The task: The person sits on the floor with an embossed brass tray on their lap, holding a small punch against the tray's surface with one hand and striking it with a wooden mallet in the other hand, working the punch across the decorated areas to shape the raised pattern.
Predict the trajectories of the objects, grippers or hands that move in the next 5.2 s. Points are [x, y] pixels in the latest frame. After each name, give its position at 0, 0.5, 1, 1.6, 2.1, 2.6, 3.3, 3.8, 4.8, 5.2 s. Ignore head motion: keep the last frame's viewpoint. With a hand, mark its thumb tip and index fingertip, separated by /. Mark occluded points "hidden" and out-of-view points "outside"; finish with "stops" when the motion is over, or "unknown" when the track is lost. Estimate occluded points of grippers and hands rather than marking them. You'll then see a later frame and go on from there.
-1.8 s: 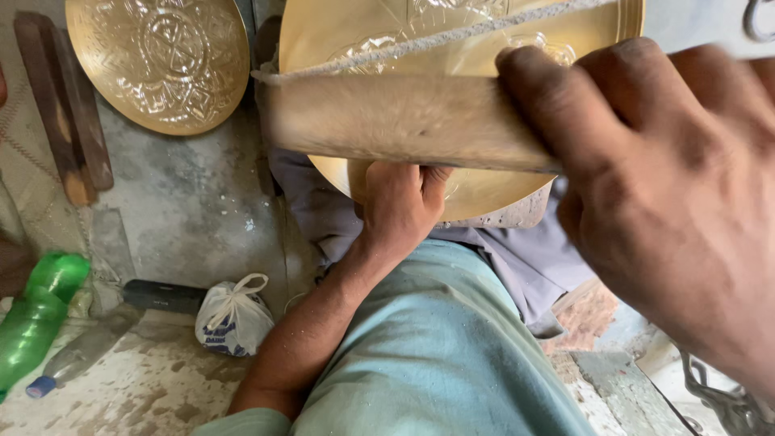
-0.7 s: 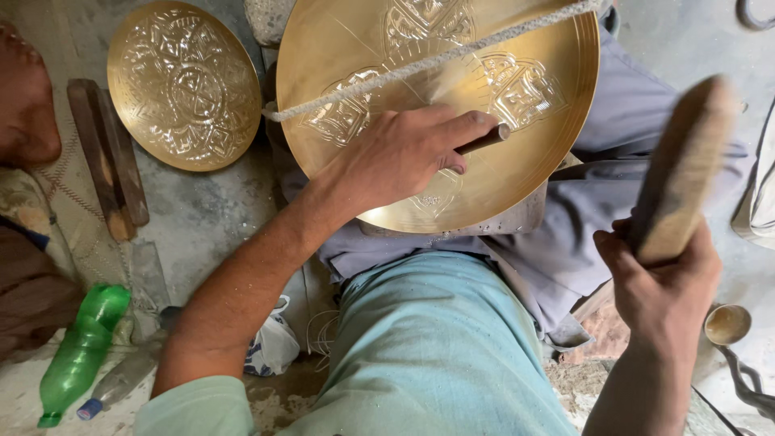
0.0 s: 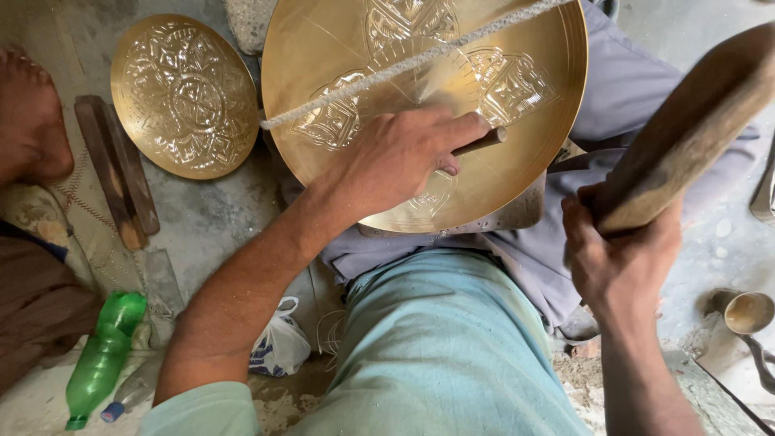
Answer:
wooden mallet: [672, 151] [656, 160] [611, 166] [652, 142] [654, 130] [691, 167] [703, 220] [630, 189] [661, 131] [672, 120]
small metal punch: [478, 143] [469, 150] [471, 150] [451, 151] [441, 149] [412, 142] [503, 174] [504, 170] [483, 152] [472, 154]
left hand: [457, 161]/[485, 126] [448, 167]/[481, 129] [439, 165]/[477, 133] [422, 166]/[453, 139] [427, 169]/[442, 140] [431, 163]/[417, 131] [479, 175]/[521, 159] [471, 169]/[512, 157] [471, 177]/[485, 137] [466, 179]/[473, 136]
right hand: [582, 204]/[619, 184] [581, 202]/[619, 185] [563, 202]/[591, 186] [572, 197]/[613, 166] [583, 194]/[629, 157] [616, 218]/[650, 200] [609, 244]/[663, 213] [602, 228]/[630, 188] [627, 185]/[662, 142] [631, 168]/[658, 112]

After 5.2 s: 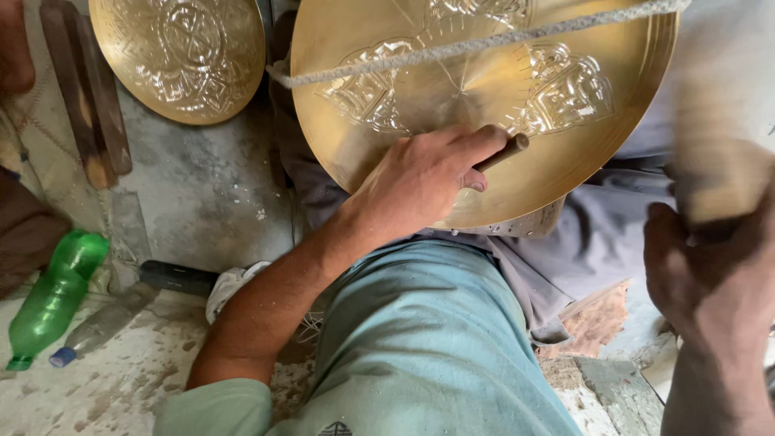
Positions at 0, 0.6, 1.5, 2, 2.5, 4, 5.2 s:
wooden mallet: [721, 163] [607, 158] [561, 81] [456, 108] [465, 101] [544, 92] [662, 220]
small metal punch: [499, 155] [492, 151] [384, 159] [391, 159] [408, 158] [439, 147] [545, 180]
left hand: [485, 179]/[504, 137] [480, 179]/[492, 140] [417, 156]/[386, 149] [425, 158]/[399, 158] [439, 158]/[409, 159] [461, 171]/[434, 145] [526, 164]/[553, 166]
right hand: [664, 203]/[708, 152] [671, 218]/[667, 157] [674, 143]/[645, 65] [562, 109]/[509, 40] [551, 77]/[519, 28] [656, 96]/[587, 40] [624, 253]/[656, 242]

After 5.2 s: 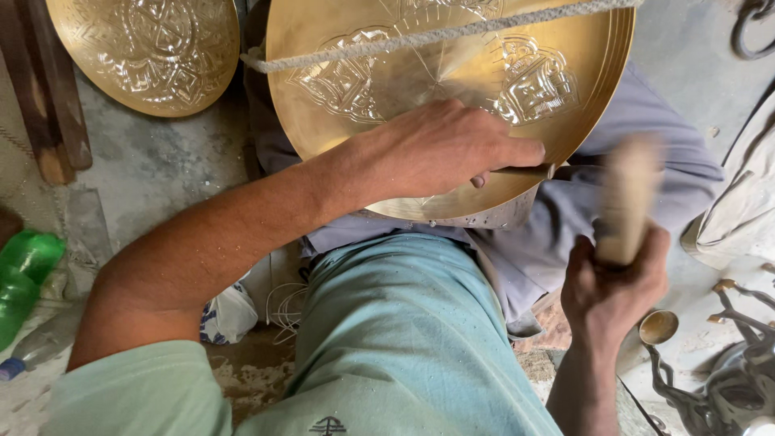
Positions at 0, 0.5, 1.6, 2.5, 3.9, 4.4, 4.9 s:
wooden mallet: [625, 212] [686, 207] [625, 170] [581, 143] [446, 38] [461, 40] [530, 24]
small metal punch: [518, 172] [508, 152] [495, 147] [455, 138] [376, 137] [384, 145] [394, 137]
left hand: [500, 157]/[525, 158] [474, 148]/[519, 134] [467, 159]/[499, 135] [461, 154]/[457, 124] [410, 145]/[386, 142] [417, 150]/[390, 140] [426, 150]/[395, 134]
right hand: [591, 244]/[620, 233] [603, 216]/[654, 194] [610, 210]/[632, 187] [634, 189]/[639, 131] [543, 70]/[536, 2] [563, 81]/outside [618, 80]/[565, 35]

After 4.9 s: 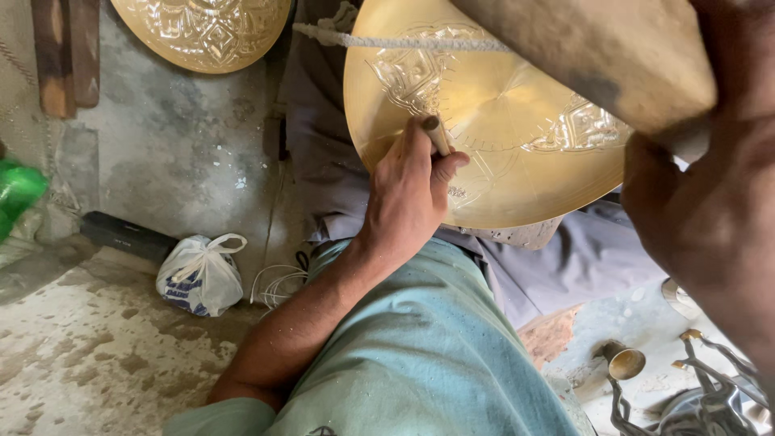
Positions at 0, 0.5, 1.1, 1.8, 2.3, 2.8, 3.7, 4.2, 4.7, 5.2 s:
wooden mallet: [618, 55] [634, 65] [595, 104] [558, 78] [622, 114] [666, 213] [620, 190] [615, 246] [619, 254] [581, 263]
small metal punch: [438, 138] [453, 146] [446, 144] [445, 142] [478, 141] [524, 157] [517, 161] [518, 116] [537, 205] [529, 218]
left hand: [468, 157]/[440, 135] [477, 167]/[454, 135] [475, 156]/[449, 137] [473, 159]/[449, 139] [489, 168]/[477, 130] [506, 178]/[545, 135] [494, 176]/[529, 143] [515, 154]/[521, 105] [509, 182]/[561, 209] [520, 203]/[549, 221]
right hand: [690, 127]/[655, 73] [664, 138]/[675, 52] [687, 161]/[705, 83] [669, 124]/[658, 79] [711, 184]/[702, 112] [666, 249]/[704, 217] [658, 246]/[676, 205] [605, 282]/[644, 268] [537, 274]/[571, 285] [518, 267]/[548, 265]

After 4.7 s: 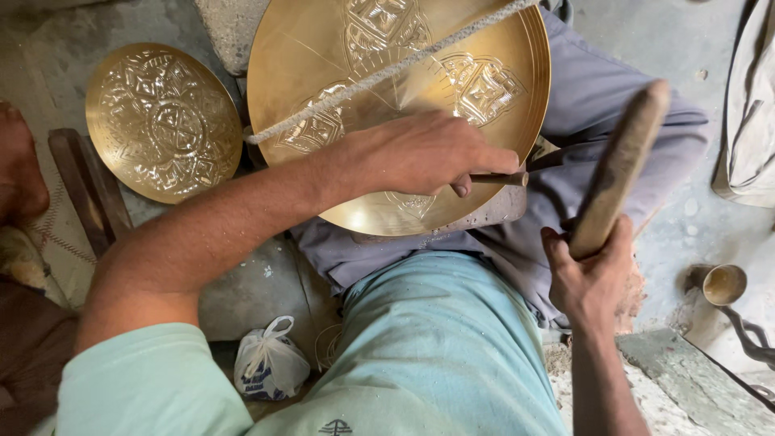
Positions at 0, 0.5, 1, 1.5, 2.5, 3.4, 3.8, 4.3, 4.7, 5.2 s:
wooden mallet: [615, 182] [580, 207] [545, 195] [546, 174] [566, 211] [581, 235] [589, 215] [590, 213] [528, 193] [531, 196]
small metal punch: [494, 178] [494, 192] [480, 181] [459, 158] [476, 193] [472, 207] [467, 195] [461, 188] [457, 176] [433, 148]
left hand: [461, 171]/[517, 171] [478, 184]/[514, 186] [455, 173]/[505, 171] [449, 176]/[478, 143] [448, 181]/[471, 185] [455, 196]/[472, 195] [445, 181]/[463, 186] [442, 180]/[473, 178] [428, 176]/[473, 162] [427, 165]/[444, 129]
right hand: [549, 237]/[588, 231] [523, 238]/[551, 224] [536, 230]/[559, 211] [584, 223]/[592, 182] [506, 233]/[539, 224] [502, 235]/[533, 229] [515, 232]/[541, 228] [513, 234]/[544, 220] [531, 233]/[550, 209] [549, 241]/[569, 212]

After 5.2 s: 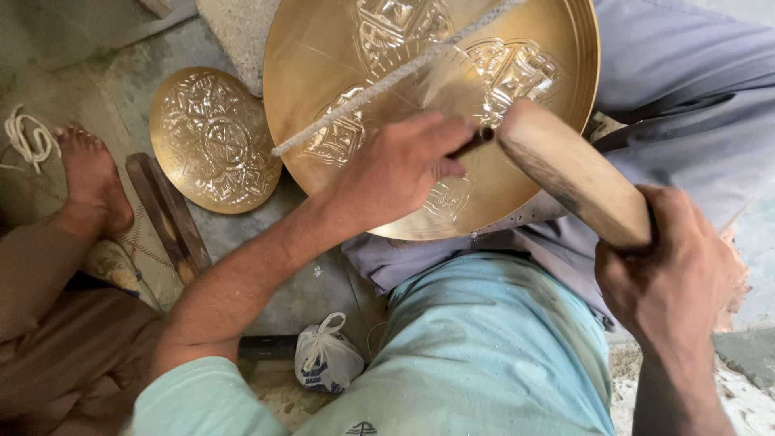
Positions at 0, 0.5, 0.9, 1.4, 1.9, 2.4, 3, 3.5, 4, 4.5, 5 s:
wooden mallet: [590, 188] [718, 220] [623, 192] [685, 132] [639, 149] [722, 144] [493, 79] [467, 98] [460, 121] [476, 84] [464, 103]
small metal punch: [467, 145] [505, 158] [489, 162] [490, 154] [506, 157] [448, 141] [388, 178] [408, 168] [414, 189] [412, 161] [420, 172]
left hand: [463, 164]/[479, 124] [483, 180]/[517, 140] [479, 180]/[511, 147] [482, 175]/[496, 133] [489, 171]/[523, 129] [454, 155]/[447, 119] [417, 168]/[391, 170] [437, 167]/[413, 173] [434, 175]/[412, 180] [437, 152]/[417, 156] [446, 155]/[428, 165]
right hand: [614, 239]/[640, 205] [629, 239]/[680, 210] [634, 213]/[655, 171] [662, 182]/[687, 131] [680, 185]/[695, 152] [665, 197]/[695, 171] [566, 93]/[560, 48] [548, 79]/[533, 39] [552, 92]/[533, 55] [569, 78]/[550, 37] [561, 81]/[538, 42]

